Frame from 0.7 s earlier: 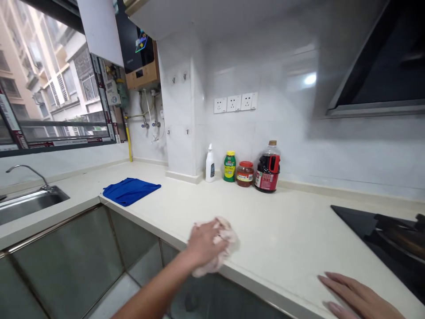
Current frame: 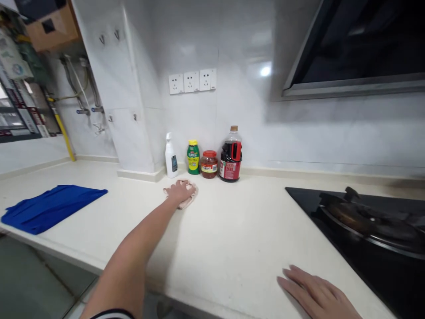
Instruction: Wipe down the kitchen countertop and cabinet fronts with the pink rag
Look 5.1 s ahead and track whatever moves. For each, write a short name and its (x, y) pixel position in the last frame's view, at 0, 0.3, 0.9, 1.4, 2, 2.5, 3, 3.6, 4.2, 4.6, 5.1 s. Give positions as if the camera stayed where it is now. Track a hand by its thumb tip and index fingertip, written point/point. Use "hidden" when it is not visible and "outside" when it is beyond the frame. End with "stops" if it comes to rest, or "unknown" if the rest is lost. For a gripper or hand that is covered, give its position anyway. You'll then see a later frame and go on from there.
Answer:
pink rag: (184, 193) (260, 208) (187, 220) (229, 210) (140, 216) (184, 244) (159, 276) (160, 271) outside (245, 315) (245, 252)
left hand: (197, 188)/(190, 184) (279, 212)/(267, 201) (199, 219)/(198, 208) (242, 210)/(235, 203) (150, 209)/(149, 205) (196, 244)/(193, 228) (166, 265)/(168, 245) (169, 285)/(161, 257) outside/(253, 287) (191, 277)/(192, 255) (195, 275)/(197, 261)

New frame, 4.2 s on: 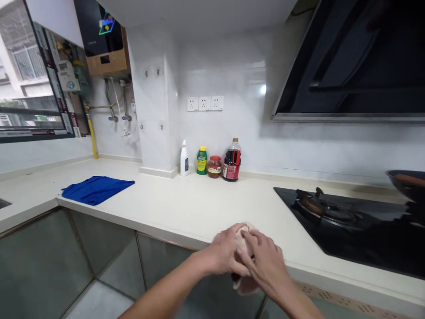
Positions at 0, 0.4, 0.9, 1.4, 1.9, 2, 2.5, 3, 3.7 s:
pink rag: (244, 257) (240, 247) (240, 217) (250, 189) (272, 204) (275, 217) (270, 210) (213, 232) outside
left hand: (249, 277)/(245, 229) (206, 230)/(206, 220) (209, 227)/(210, 222) (206, 228)/(210, 220) (209, 224)/(209, 220) (209, 225)/(208, 220) (207, 223)/(206, 216) (202, 214)/(202, 214) (204, 219)/(202, 217)
right hand: (243, 246)/(243, 233) (219, 221)/(218, 219) (220, 223)/(219, 213) (240, 190)/(244, 184) (267, 208)/(268, 203) (272, 224)/(271, 215) (260, 208)/(262, 201) (219, 255)/(216, 237) (420, 272)/(413, 258)

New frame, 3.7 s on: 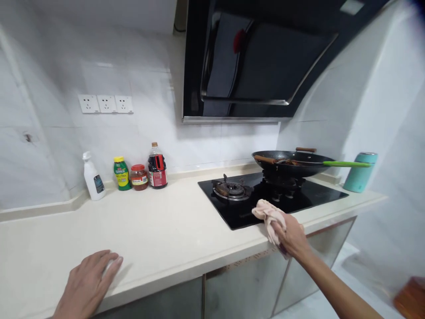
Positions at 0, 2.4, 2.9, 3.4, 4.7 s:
pink rag: (275, 223) hidden hidden (226, 255) (139, 318)

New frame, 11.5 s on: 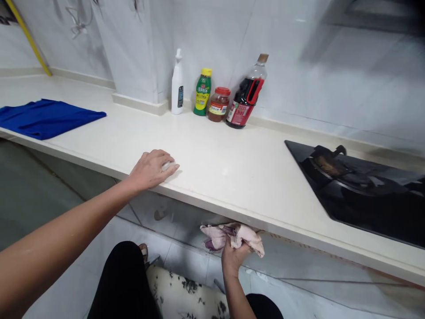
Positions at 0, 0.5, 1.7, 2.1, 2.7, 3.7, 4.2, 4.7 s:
pink rag: hidden hidden hidden hidden (225, 256) (214, 267) (220, 265) (223, 269)
left hand: (177, 167)/(174, 165) (173, 165)/(171, 168) (174, 168)/(170, 171) (171, 166)/(168, 172) (166, 162)/(167, 166) (221, 254)/(214, 250) (194, 236)/(192, 243) (224, 274)/(231, 259)

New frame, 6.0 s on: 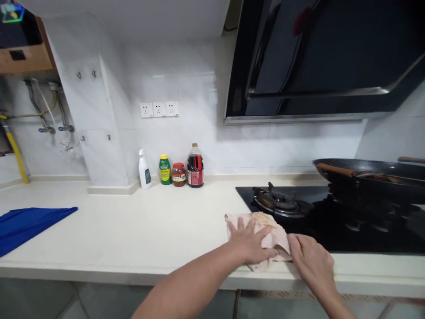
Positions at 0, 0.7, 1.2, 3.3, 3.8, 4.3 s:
pink rag: (259, 237) (197, 200) (139, 209) (114, 220) (150, 203) (211, 201)
left hand: (283, 253)/(269, 228) (206, 201)/(199, 194) (153, 207)/(144, 202) (134, 216)/(119, 206) (166, 201)/(156, 195) (226, 206)/(219, 195)
right hand: (291, 239)/(287, 240) (283, 242)/(281, 243) (280, 242)/(278, 244) unknown

